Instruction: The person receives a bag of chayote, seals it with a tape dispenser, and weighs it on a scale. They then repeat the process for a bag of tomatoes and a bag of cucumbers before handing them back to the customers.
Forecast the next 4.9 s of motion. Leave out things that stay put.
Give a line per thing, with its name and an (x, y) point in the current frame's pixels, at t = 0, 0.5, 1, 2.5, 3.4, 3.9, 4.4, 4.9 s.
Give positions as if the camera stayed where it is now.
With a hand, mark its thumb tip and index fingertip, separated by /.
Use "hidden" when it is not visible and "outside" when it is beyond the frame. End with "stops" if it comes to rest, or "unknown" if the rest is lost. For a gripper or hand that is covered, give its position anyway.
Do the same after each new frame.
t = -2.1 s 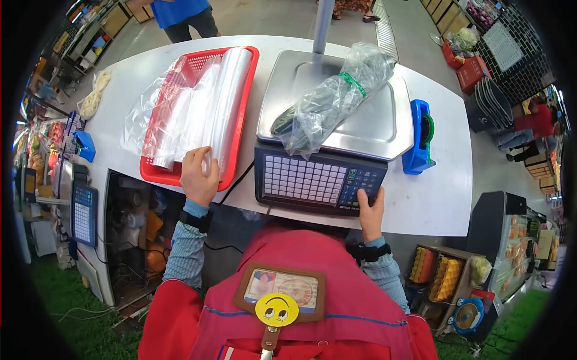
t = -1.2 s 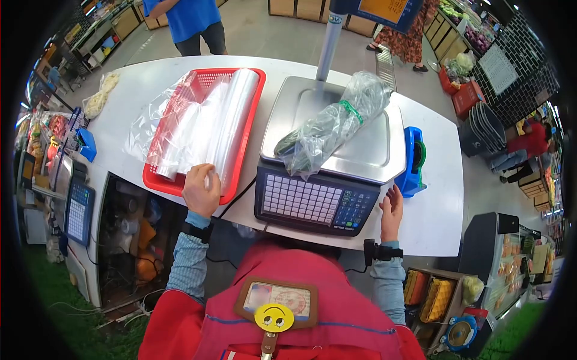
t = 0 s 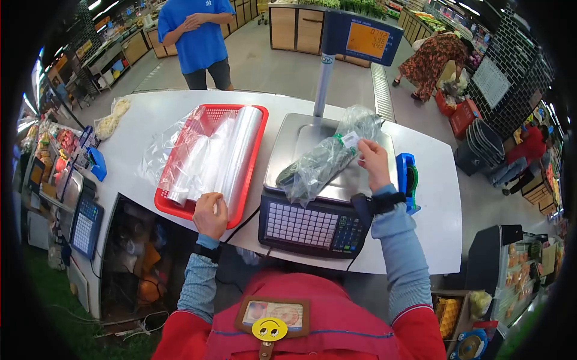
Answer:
clear plastic bag of cucumbers: (328, 156) (328, 156) (339, 149) (247, 45) hidden hidden hidden hidden
left hand: (220, 199)/(219, 194) (246, 188)/(243, 176) (320, 187)/(312, 144) (213, 154)/(200, 141) (214, 162)/(208, 141) (212, 152)/(210, 137) stops
right hand: (360, 140)/(358, 141) (329, 166)/(341, 138) (360, 163)/(364, 147) (418, 255)/(431, 254) stops

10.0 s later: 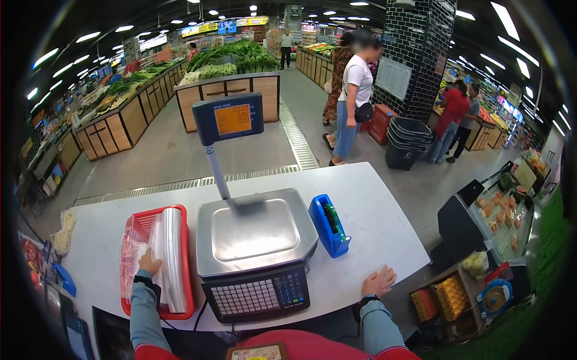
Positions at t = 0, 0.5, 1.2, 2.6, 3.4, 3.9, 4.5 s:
left hand: (158, 259)/(148, 244) (146, 261)/(153, 215) (159, 208)/(166, 192) (173, 220)/(176, 214) stops

